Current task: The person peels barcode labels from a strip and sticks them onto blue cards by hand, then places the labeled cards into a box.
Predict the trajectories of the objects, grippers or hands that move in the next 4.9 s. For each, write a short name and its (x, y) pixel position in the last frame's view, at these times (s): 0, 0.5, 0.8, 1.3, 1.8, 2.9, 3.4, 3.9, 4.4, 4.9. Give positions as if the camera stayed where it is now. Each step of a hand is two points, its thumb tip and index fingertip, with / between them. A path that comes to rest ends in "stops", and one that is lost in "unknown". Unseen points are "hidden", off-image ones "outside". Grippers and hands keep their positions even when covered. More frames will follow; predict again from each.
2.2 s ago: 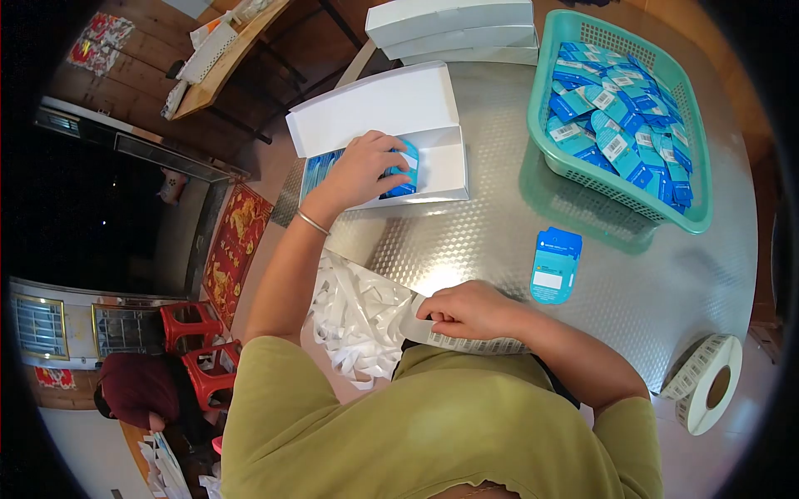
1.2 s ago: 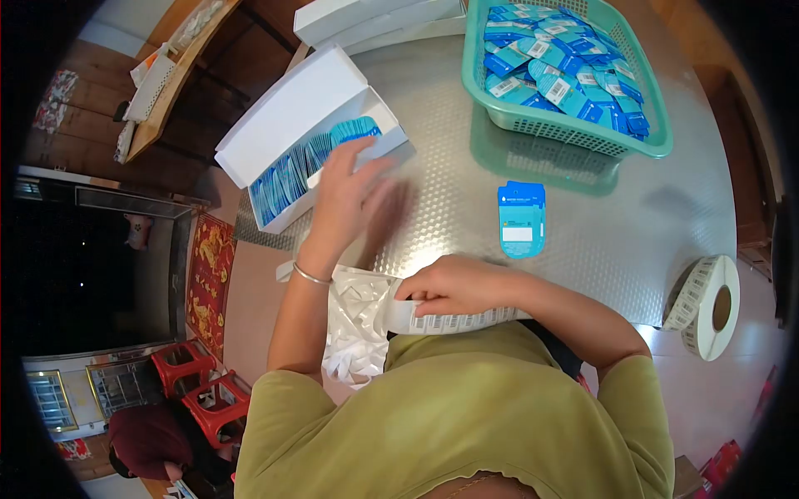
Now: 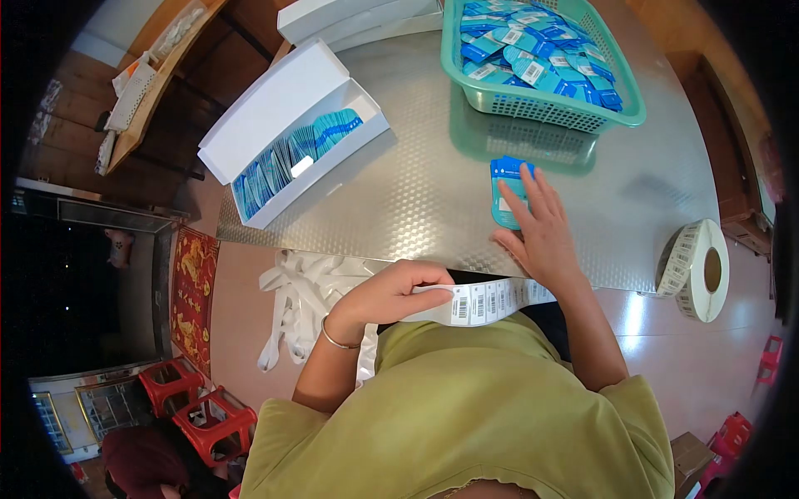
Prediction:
strip of barcode labels: (474, 303) (486, 302) (493, 292) (498, 279) (507, 263) (516, 276) stops
small stack of blue cards: (509, 191) (491, 198) (494, 199) stops
small white barcode sticker: hidden hidden hidden hidden (503, 255) (507, 215) stops
left hand: (447, 298)/(449, 302) (462, 289)/(459, 290) (478, 277)/(479, 285) (493, 255)/(498, 261) (493, 239)/(498, 247) (474, 268)/(472, 260) stops
right hand: (498, 233)/(510, 182) (489, 244)/(493, 200) (510, 274)/(497, 234) (511, 275)/(498, 242) (509, 266)/(499, 230) (519, 210)/(519, 193) (513, 216)/(516, 181) (512, 218)/(516, 181) (512, 217)/(516, 182) (509, 219)/(512, 187)

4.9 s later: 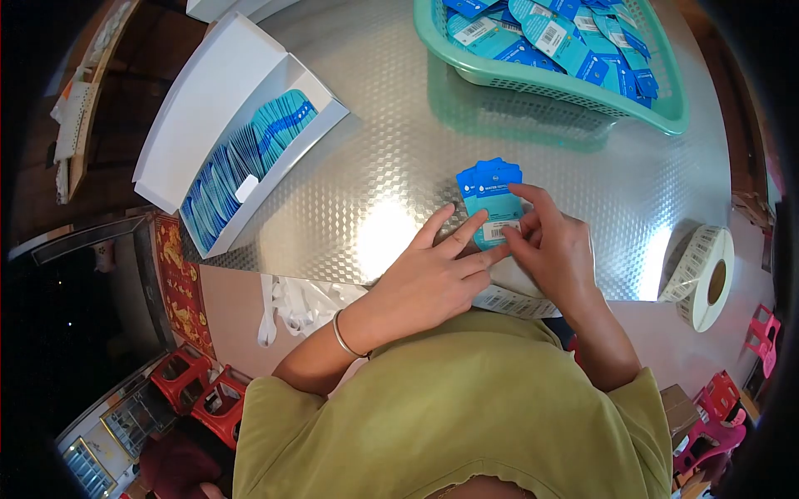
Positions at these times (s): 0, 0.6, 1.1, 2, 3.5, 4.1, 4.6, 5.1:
strip of barcode labels: (512, 302) (513, 302) (523, 307) (536, 310) (494, 304) (503, 306) (504, 307) (509, 310)
small stack of blue cards: (489, 203) (490, 202) (486, 203) (489, 202) (415, 204) (424, 206) stops
blue hang-tag card: hidden hidden hidden hidden (431, 215) (453, 222) (464, 225) (483, 220)
left hand: (467, 291)/(468, 282) (470, 291)/(468, 282) (471, 294)/(471, 283) (483, 283)/(484, 274) (433, 282)/(432, 270) (450, 287)/(452, 274) (449, 287)/(450, 282) (446, 293)/(446, 286)
right hand: (509, 231)/(514, 192) (511, 224)/(527, 177) (511, 230)/(504, 171) (505, 216)/(513, 175) (436, 205)/(424, 164) (452, 201)/(448, 171) (454, 213)/(460, 177) (495, 235)/(481, 196)

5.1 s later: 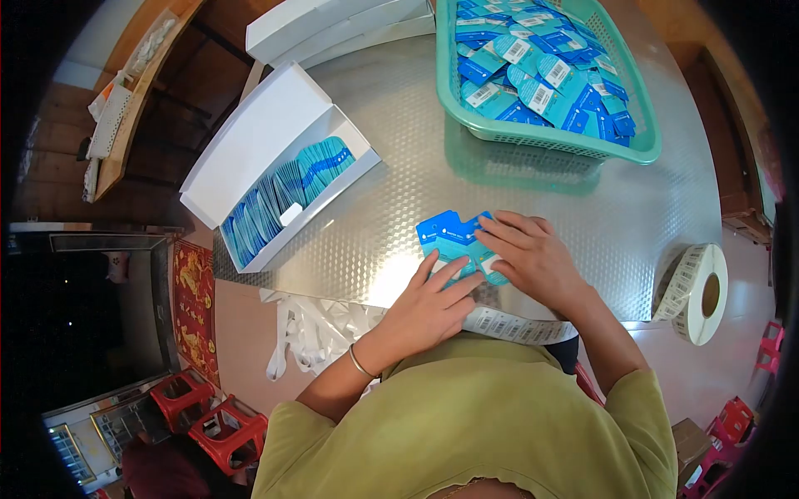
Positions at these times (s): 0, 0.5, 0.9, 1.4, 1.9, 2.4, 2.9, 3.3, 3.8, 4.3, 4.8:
strip of barcode labels: (512, 328) (502, 322) (493, 324) (503, 321) (525, 321) stops
small stack of blue cards: (443, 245) (420, 238) stops
blue hang-tag card: (488, 249) (519, 248) (521, 244) (521, 244) (521, 244) (514, 242) stops
small white barcode sticker: hidden hidden (498, 324) (511, 314) (520, 274) (520, 255) stops
left hand: (457, 315)/(458, 308) (445, 304)/(445, 295) (472, 312)/(474, 309) (492, 303)/(499, 309) (493, 309)/(485, 306) stops
right hand: (499, 265)/(486, 231) (520, 275)/(528, 233) (507, 327)/(497, 281) (517, 320)/(505, 292) (536, 282)/(536, 274) (531, 251)/(534, 242) (523, 258)/(528, 241) (522, 258)/(531, 241) (523, 257)/(532, 240) (520, 257)/(531, 239) (518, 256)/(529, 233)

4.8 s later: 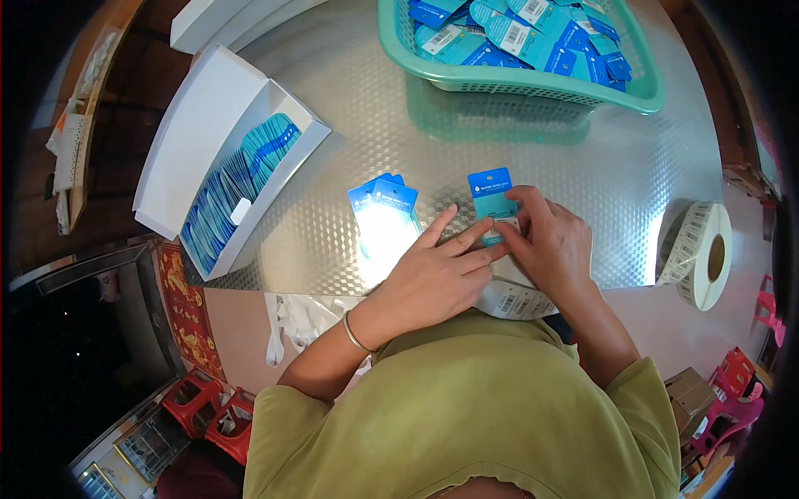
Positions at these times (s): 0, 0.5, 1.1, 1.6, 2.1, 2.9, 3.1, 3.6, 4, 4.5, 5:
strip of barcode labels: (514, 302) (519, 302) (530, 309) (516, 313) (507, 314) (480, 303) (496, 291) (512, 307) stops
blue hang-tag card: (494, 206) (495, 209) (517, 233) hidden hidden hidden hidden hidden hidden hidden hidden
blue hang-tag card: hidden hidden hidden hidden (428, 212) (481, 217) (481, 217) (493, 215) stops
small white barcode sticker: (499, 227) (503, 227) (517, 252) hidden hidden hidden hidden hidden hidden hidden hidden
small white barcode sticker: hidden hidden hidden hidden hidden hidden (498, 278) (505, 202) (498, 207) (500, 231) (499, 231)
left hand: (477, 284)/(471, 281) (476, 287)/(471, 282) (471, 295)/(472, 285) (465, 308)/(461, 297) (461, 307)/(457, 304) (465, 277)/(483, 278) (451, 270)/(456, 274) (466, 294)/(463, 289) (468, 288)/(464, 284) stops
right hand: (502, 224)/(514, 197) (526, 210)/(536, 169) (524, 214)/(499, 168) (472, 185)/(436, 134) (476, 250)/(451, 217) (492, 297)/(478, 276) (511, 266)/(500, 259) (511, 190)/(503, 190) (505, 198)/(501, 198) (509, 229)/(516, 183) (508, 229)/(515, 183)

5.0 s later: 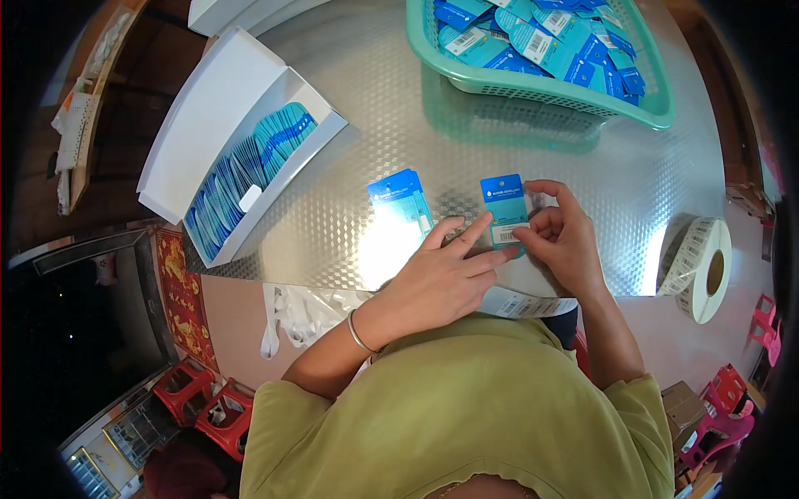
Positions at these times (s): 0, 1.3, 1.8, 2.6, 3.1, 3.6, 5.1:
strip of barcode labels: (519, 304) (515, 305) (521, 305) (532, 314) (509, 318) (508, 320) (528, 305)
blue hang-tag card: (507, 215) (505, 213) (506, 216) (570, 121) hidden hidden hidden
blue hang-tag card: hidden hidden hidden hidden hidden (474, 217) (495, 218)
small white barcode sticker: (509, 233) (509, 232) (510, 233) (563, 130) hidden hidden hidden
left hand: (476, 290)/(477, 282) (475, 294)/(475, 285) (473, 297)/(473, 286) (482, 309)/(473, 299) (478, 313)/(468, 305) (484, 308)/(476, 305) (480, 294)/(472, 288)
right hand: (518, 232)/(527, 188) (510, 234)/(520, 197) (535, 217)/(536, 174) (599, 138)/(615, 73) (442, 249)/(406, 219) (498, 270)/(479, 226) (522, 210)/(519, 208)

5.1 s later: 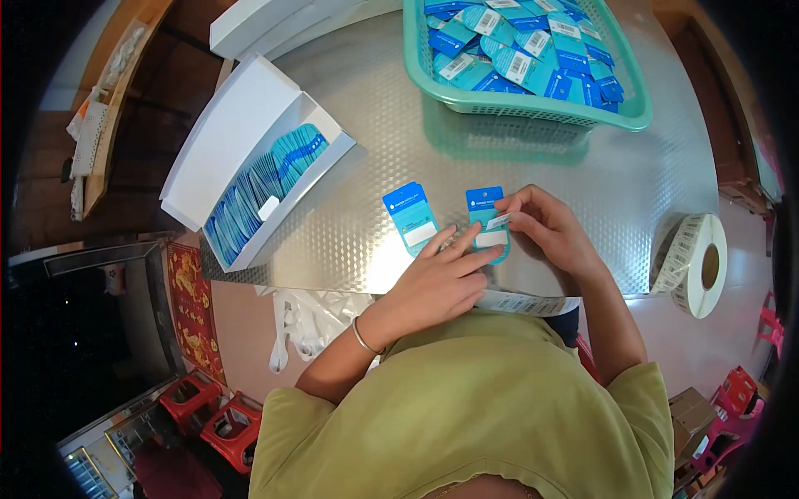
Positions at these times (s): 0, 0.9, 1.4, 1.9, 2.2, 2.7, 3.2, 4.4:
blue hang-tag card: (488, 225) (505, 212) stops
left hand: (476, 294)/(469, 288) (492, 289)/(484, 282) (491, 289)/(485, 283) (492, 289)/(485, 282) (491, 289)/(485, 281) (491, 289)/(486, 281) (492, 288)/(485, 280) (587, 332)/(575, 331)
right hand: (511, 215)/(509, 214) (521, 213)/(523, 203) (516, 225)/(520, 182) (515, 225)/(518, 183) (515, 225)/(519, 183) (513, 226)/(517, 185) (512, 224)/(519, 183) (355, 357)/(339, 333)

